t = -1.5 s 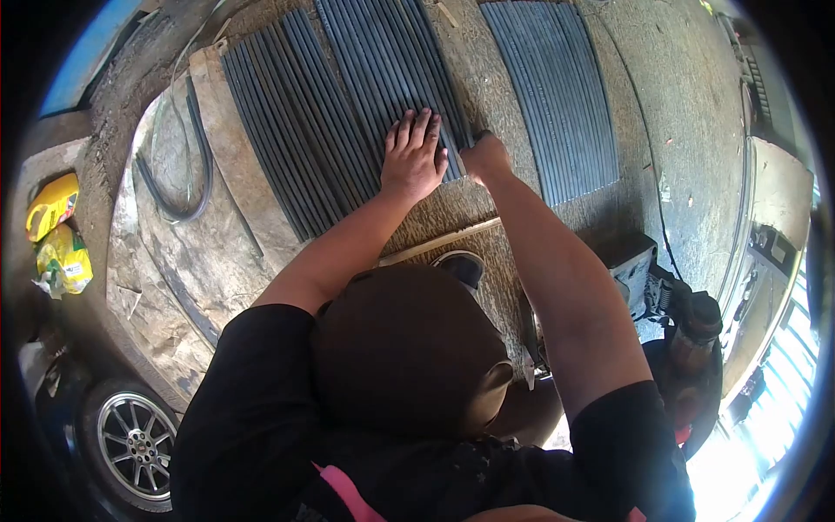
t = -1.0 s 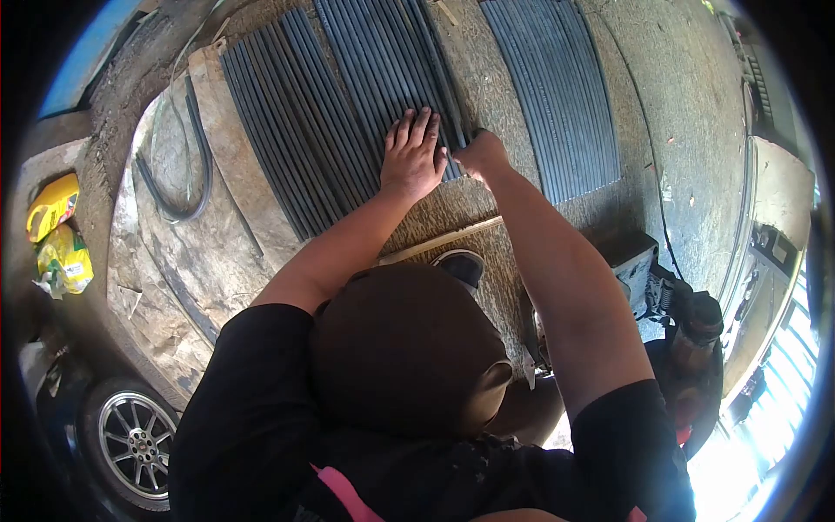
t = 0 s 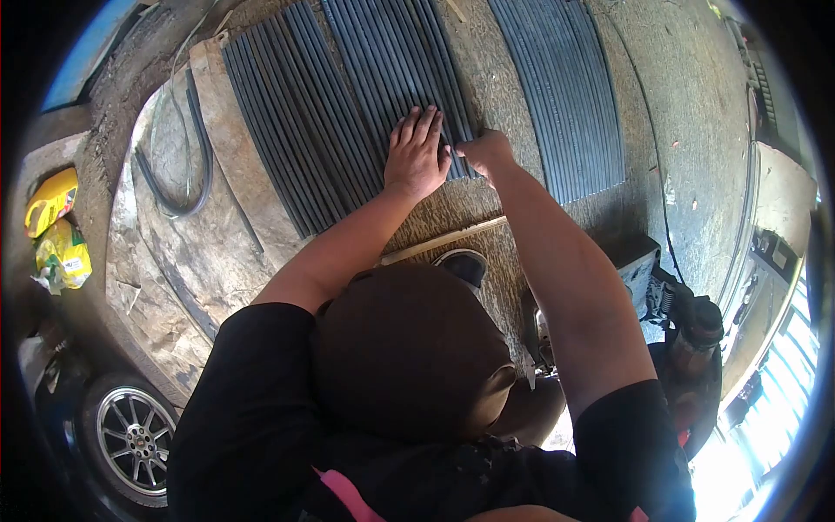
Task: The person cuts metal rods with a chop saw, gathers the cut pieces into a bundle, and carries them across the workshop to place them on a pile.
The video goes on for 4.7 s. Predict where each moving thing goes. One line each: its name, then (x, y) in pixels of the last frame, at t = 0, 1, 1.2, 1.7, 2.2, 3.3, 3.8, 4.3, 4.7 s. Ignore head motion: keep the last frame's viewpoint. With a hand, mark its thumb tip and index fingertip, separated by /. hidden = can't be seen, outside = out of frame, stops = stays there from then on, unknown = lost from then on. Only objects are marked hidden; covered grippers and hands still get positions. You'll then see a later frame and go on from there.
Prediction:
small bunch of metal rods: (442, 76) (442, 76) (442, 76) (437, 82) (462, 137) (552, 105) (561, 93) hidden hidden
single metal rod: hidden hidden hidden hidden hidden hidden hidden (544, 90) (559, 109)
right hand: (451, 149)/(470, 148) (442, 153)/(471, 146) (442, 152)/(470, 146) (444, 158)/(456, 147) (470, 229)/(466, 218) (570, 183)/(588, 162) (566, 143)/(602, 122) (592, 127)/(622, 128) (594, 129)/(622, 130)

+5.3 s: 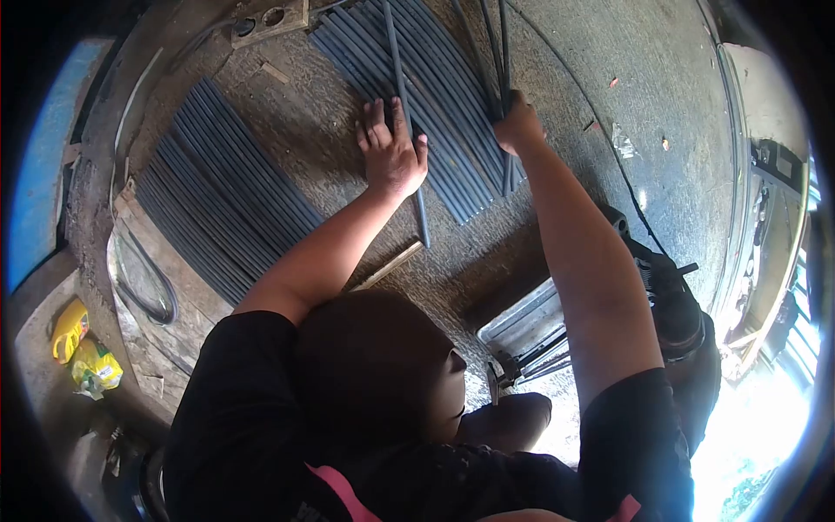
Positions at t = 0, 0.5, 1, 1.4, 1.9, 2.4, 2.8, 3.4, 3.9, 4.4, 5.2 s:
bundle of cut metal rods: (501, 85) (482, 89) (482, 92) (484, 92) (473, 93) (471, 88) (474, 88) (467, 89) (468, 89) (457, 134) (258, 104)
single metal rod: (407, 120) (391, 106) (393, 103) (394, 102) (394, 102) (392, 102) (391, 102) (389, 102) (387, 105) (383, 113) (379, 122)
left hand: (428, 135)/(393, 101) (414, 118)/(374, 91) (418, 117)/(377, 89) (419, 117)/(378, 89) (420, 117)/(378, 88) (418, 119)/(377, 88) (419, 119)/(378, 89) (418, 120)/(378, 90) (419, 119)/(376, 89) (408, 121)/(372, 94) (303, 76)/(302, 86)
right hand: (504, 131)/(514, 100) (478, 129)/(496, 102) (472, 121)/(502, 104) (465, 121)/(495, 104) (453, 125)/(488, 103) (450, 126)/(489, 102) (453, 125)/(486, 102) (463, 126)/(480, 99) (478, 129)/(489, 111) (449, 160)/(454, 148) (346, 190)/(376, 141)

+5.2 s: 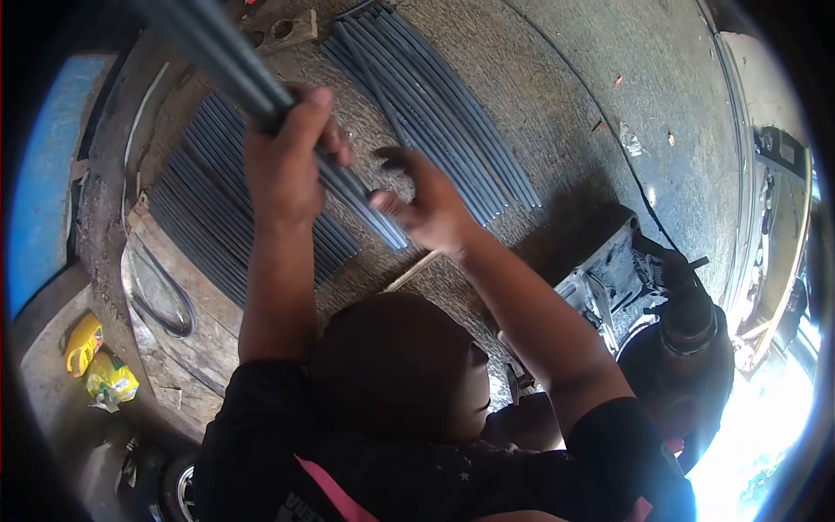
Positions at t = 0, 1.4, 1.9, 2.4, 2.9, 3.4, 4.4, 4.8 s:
bundle of cut metal rods: (284, 120) (269, 148) (269, 219) (312, 156) (319, 172) (341, 205) (318, 201) (317, 196)
pair of metal rods: (485, 115) (478, 101) (399, 165) hidden hidden hidden hidden hidden
handful of metal rods: hidden hidden hidden hidden hidden (428, 177) (455, 159) (451, 161)
left hand: (330, 92)/(327, 101) (323, 141)/(307, 149) (330, 243)/(323, 160) (360, 221)/(352, 192) (366, 238)/(359, 226) (388, 248)/(376, 246) (385, 236)/(374, 228) (384, 231)/(377, 227)
right hand: (371, 202)/(396, 152) (481, 127)/(494, 128) (373, 186)/(375, 186) (338, 221)/(350, 159) (380, 231)/(375, 208) (475, 163)/(513, 125) (470, 158)/(498, 138) (462, 161)/(500, 141)

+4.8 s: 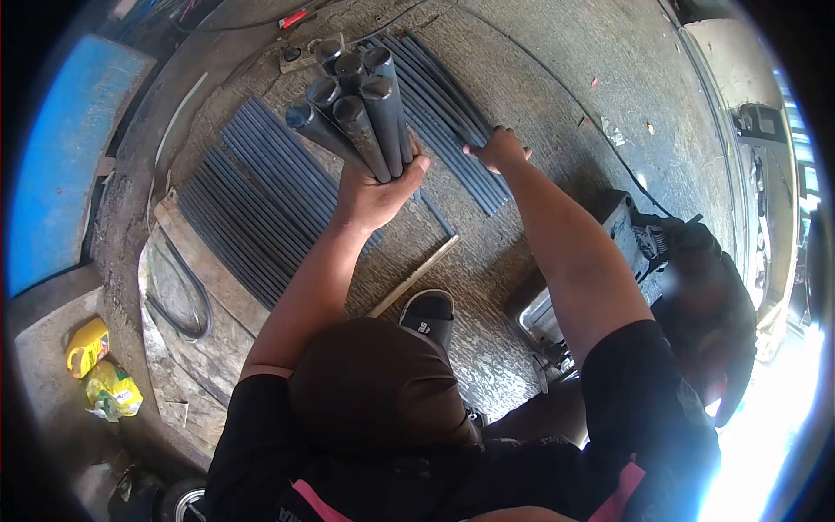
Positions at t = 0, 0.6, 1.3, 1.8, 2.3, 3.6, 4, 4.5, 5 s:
bundle of cut metal rods: (368, 133) (368, 127) (344, 126) (344, 129) (329, 135) (331, 114) (362, 119) (423, 123) (410, 147)
handful of metal rods: (467, 107) (462, 120) (436, 121) (434, 122) (433, 125) (406, 132) (369, 134) hidden hidden
left hand: (419, 166)/(415, 155) (416, 163)/(411, 150) (394, 157)/(389, 146) (392, 161)/(386, 150) (382, 161)/(375, 147) (380, 133)/(377, 131) (393, 191)/(401, 139) (442, 208)/(431, 144) (426, 216)/(427, 165)
right hand: (470, 152)/(500, 136) (461, 154)/(487, 144) (459, 161)/(480, 153) (467, 160)/(486, 143) (469, 159)/(482, 145) (452, 196)/(465, 193) (404, 217)/(411, 201) (409, 209)/(416, 183) (408, 221)/(419, 167)

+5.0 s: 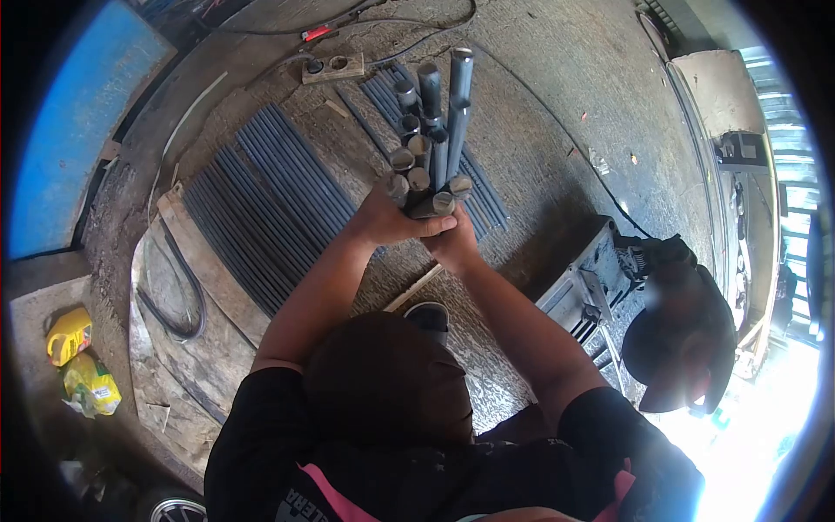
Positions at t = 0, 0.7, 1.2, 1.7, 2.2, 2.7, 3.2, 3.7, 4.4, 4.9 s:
bundle of cut metal rods: (428, 163) (427, 145) (403, 138) (331, 142) (330, 135) (379, 131) (416, 133) (381, 146) (356, 148) (357, 142)
single metal rod: (365, 128) (365, 128) (365, 128) (398, 181) (442, 137) (440, 118) hidden hidden hidden hidden
left hand: (444, 222)/(447, 178) (436, 213)/(436, 178) (423, 188)/(423, 164) (389, 178)/(376, 148) (384, 174)/(374, 147) (408, 177)/(401, 148) (432, 181)/(413, 136) (413, 183)/(410, 156) stops
right hand: (416, 232)/(430, 183) (394, 223)/(409, 165) (394, 217)/(399, 164) (424, 210)/(428, 198) (436, 180)/(446, 176) (415, 151)/(413, 139) (409, 189)/(410, 129) (437, 184)/(476, 136) (436, 191)/(476, 154) (434, 192)/(471, 158)

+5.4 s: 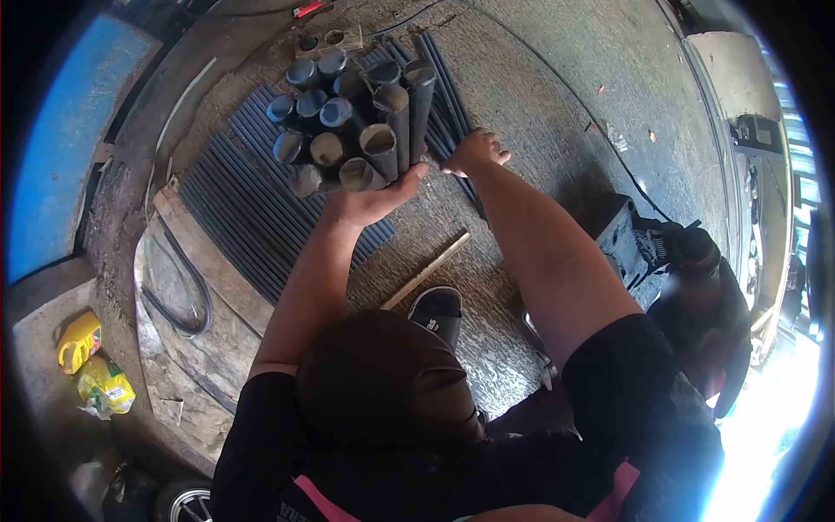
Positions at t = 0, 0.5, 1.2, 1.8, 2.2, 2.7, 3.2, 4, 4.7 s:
bundle of cut metal rods: (359, 133) (364, 131) (353, 139) (358, 115) (370, 107) (394, 135) (426, 109) (373, 100) (330, 114)
handful of metal rods: (453, 117) (465, 125) (498, 158) (556, 137) (499, 129) (466, 134) hidden hidden hidden
left hand: (414, 171)/(409, 136) (407, 170)/(403, 137) (406, 174)/(400, 139) (404, 156)/(396, 127) (408, 162)/(399, 128) (420, 191)/(409, 131) (438, 188)/(419, 114) (422, 152)/(415, 122) (410, 162)/(401, 129)
right hand: (449, 174)/(484, 135) (463, 163)/(479, 150) (495, 188)/(501, 186) (482, 159)/(491, 169) (410, 171)/(426, 164) (385, 224)/(405, 145) (391, 195)/(403, 144) (402, 212)/(426, 125) (452, 183)/(481, 154)

